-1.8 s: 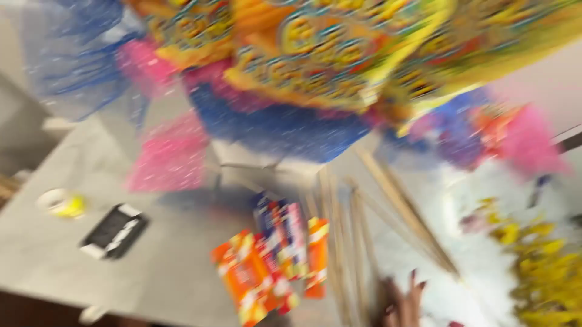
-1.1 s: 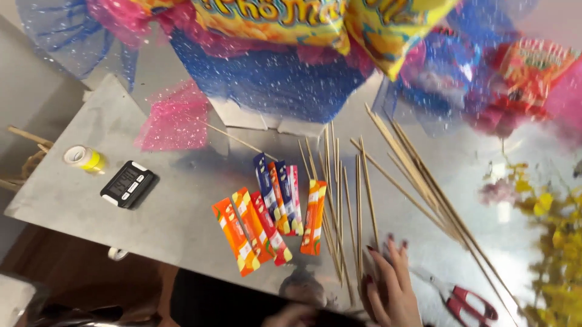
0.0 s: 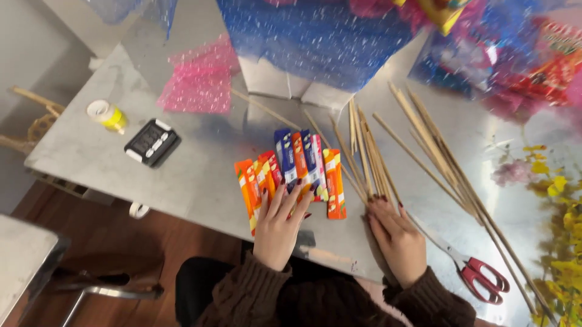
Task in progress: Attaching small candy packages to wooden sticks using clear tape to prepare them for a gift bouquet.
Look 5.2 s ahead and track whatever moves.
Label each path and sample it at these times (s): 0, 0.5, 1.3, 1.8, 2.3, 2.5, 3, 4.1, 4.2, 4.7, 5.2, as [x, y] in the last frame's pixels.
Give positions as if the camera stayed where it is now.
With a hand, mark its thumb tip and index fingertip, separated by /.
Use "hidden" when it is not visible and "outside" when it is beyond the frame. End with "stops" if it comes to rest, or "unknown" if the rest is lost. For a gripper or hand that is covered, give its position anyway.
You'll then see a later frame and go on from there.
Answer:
orange candy packet: [246, 193] [246, 193] [246, 193] [246, 193] [246, 193] [246, 193] [246, 193] [246, 193] [246, 193] [246, 193] [242, 175]
orange candy packet: [334, 183] [334, 183] [334, 183] [338, 213] [361, 204] [340, 191] stops
orange candy packet: [263, 180] [273, 193] [307, 179] [331, 169] [333, 172] [325, 163] [321, 170] stops
red candy packet: [274, 173] [282, 186] [265, 164] stops
wooden skewer: hidden hidden hidden hidden hidden [391, 171] [405, 169] [400, 160] [400, 160] [400, 160] [406, 160]
left hand: [298, 210]/[310, 190] [315, 236]/[314, 209] [305, 210]/[305, 203] [329, 234]/[340, 210] [366, 224]/[354, 192] [350, 212]/[345, 184] [357, 224]/[359, 193] [299, 197]/[288, 178] [299, 198]/[288, 180] [301, 204]/[289, 184] [269, 204]/[254, 179]
right hand: [373, 219]/[370, 202] [404, 246]/[394, 230] [380, 252]/[373, 224] [399, 255]/[402, 220] [401, 250]/[400, 222] [405, 246]/[406, 220] [418, 236]/[413, 213] [394, 227]/[389, 201] [380, 229]/[376, 202] [378, 229]/[378, 199] [421, 220]/[415, 200]

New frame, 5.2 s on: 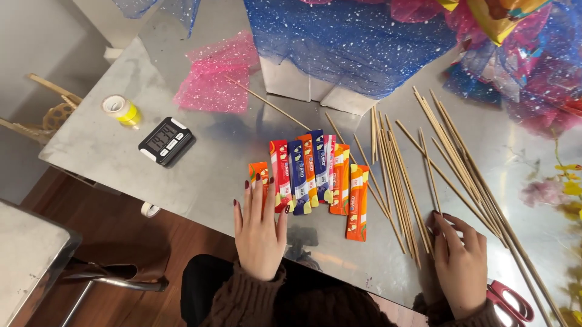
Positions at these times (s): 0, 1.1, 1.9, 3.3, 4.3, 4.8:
orange candy packet: [258, 182] [247, 199] [304, 216] [308, 252] [339, 270] [346, 269]
wooden skewer: [430, 174] [426, 178] [509, 246] [377, 222] stops
left hand: [285, 212]/[270, 186] [254, 218]/[239, 211] [299, 221]/[306, 201] [323, 262]/[343, 279] [334, 278]/[350, 274] [308, 268]/[293, 236]
right hand: [442, 237]/[437, 216] [451, 238]/[449, 230] [491, 285]/[482, 265] [368, 316]/[366, 298] [375, 310]/[370, 296] [400, 293]/[395, 294]

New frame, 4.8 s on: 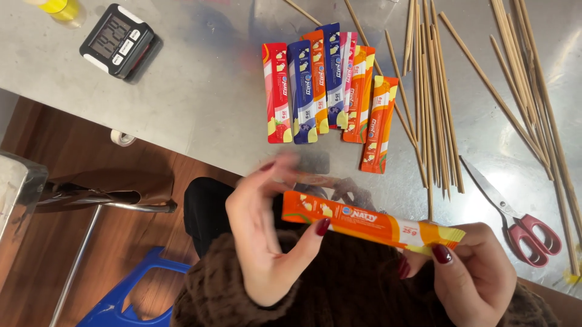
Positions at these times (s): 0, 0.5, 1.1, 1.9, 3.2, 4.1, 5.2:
orange candy packet: [373, 223] [391, 257] [393, 264] [393, 265] [395, 242] [402, 243] [436, 238]
left hand: [323, 228]/[302, 185] [384, 273]/[400, 248] [394, 280]/[405, 278] [394, 278]/[409, 274] [382, 256]/[403, 227] [397, 257]/[414, 223] [425, 253]/[441, 210]
right hand: [441, 253]/[432, 251] [435, 255]/[419, 252] [434, 266]/[417, 264] [437, 265]/[421, 261] [423, 247]/[443, 235] [446, 220]/[426, 233] [464, 225]/[450, 230]

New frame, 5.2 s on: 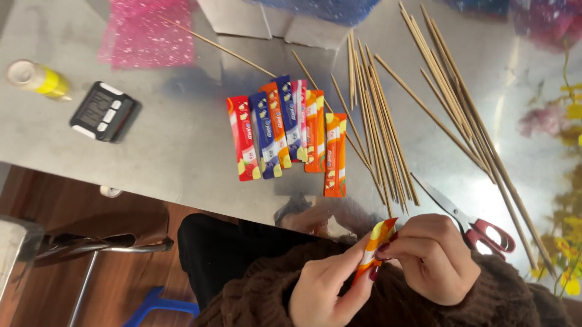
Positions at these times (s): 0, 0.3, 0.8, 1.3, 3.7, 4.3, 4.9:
orange candy packet: [373, 253] [374, 244] [388, 259] [425, 252] [303, 229] stops
left hand: [368, 267]/[375, 229] [369, 255]/[381, 221] [393, 259]/[401, 229] [421, 252]/[430, 215] [300, 224]/[309, 205] stops
right hand: [391, 239]/[384, 244] [400, 222]/[391, 226] [473, 195]/[462, 192] [455, 229]/[454, 224] [552, 165]/outside [532, 154]/[522, 145] [539, 152]/outside

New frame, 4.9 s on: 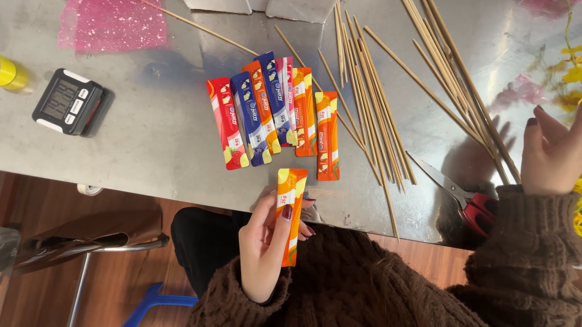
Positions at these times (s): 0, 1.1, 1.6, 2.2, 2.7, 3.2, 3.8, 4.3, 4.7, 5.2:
orange candy packet: [290, 217] [288, 214] [290, 216] [289, 203] [295, 207] [325, 160] [334, 158] stops
small white tape roll: [89, 189] [89, 189] [89, 189] [89, 189] [89, 189] [87, 184] [64, 218] [223, 257] [275, 262] [289, 248]
left hand: [287, 212]/[295, 190] [286, 210]/[294, 189] [287, 210]/[293, 189] [294, 212]/[288, 176] [296, 213]/[299, 190] [51, 191]/[32, 181] [55, 211]/[63, 211] [231, 251]/[233, 248] [293, 255]/[293, 262] [298, 237]/[302, 236]
right hand: [535, 123]/outside [551, 112]/[552, 111] [549, 108]/[555, 90] [451, 165]/[487, 153] [335, 239]/[320, 219] [344, 209]/[338, 187] [367, 207]/[359, 192] [332, 236]/[316, 222] [313, 246]/[302, 239] [304, 215]/[303, 215]

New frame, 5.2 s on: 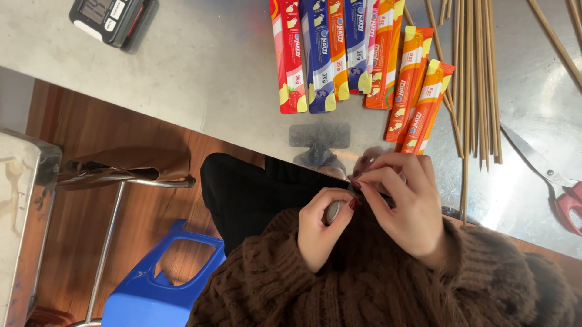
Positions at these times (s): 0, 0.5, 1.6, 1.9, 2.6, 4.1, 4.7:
orange candy packet: [427, 111] [427, 111] [427, 72] [389, 51] [326, 130] [296, 131] [285, 135]
orange candy packet: [408, 84] [408, 84] [408, 58] [375, 39] [365, 64] stops
orange candy packet: [385, 53] [385, 53] [385, 53] [363, 26] [352, 33] stops
small white tape roll: [334, 212] [344, 188] hidden hidden hidden hidden hidden
wooden skewer: hidden hidden [429, 78] [431, 43] [447, 75] [366, 173] [349, 191]
left hand: [352, 202]/[355, 202] [357, 187]/[346, 173] [407, 93]/[408, 100] [365, 71]/[364, 84] [335, 133]/[335, 100] [300, 142]/[302, 86] [308, 153]/[326, 153]
right hand: [365, 179]/[364, 179] [371, 171]/[385, 156] [464, 135]/[467, 110] [463, 107]/[454, 86] [467, 151]/[472, 158] [419, 222]/[399, 200] [374, 228]/[350, 219]

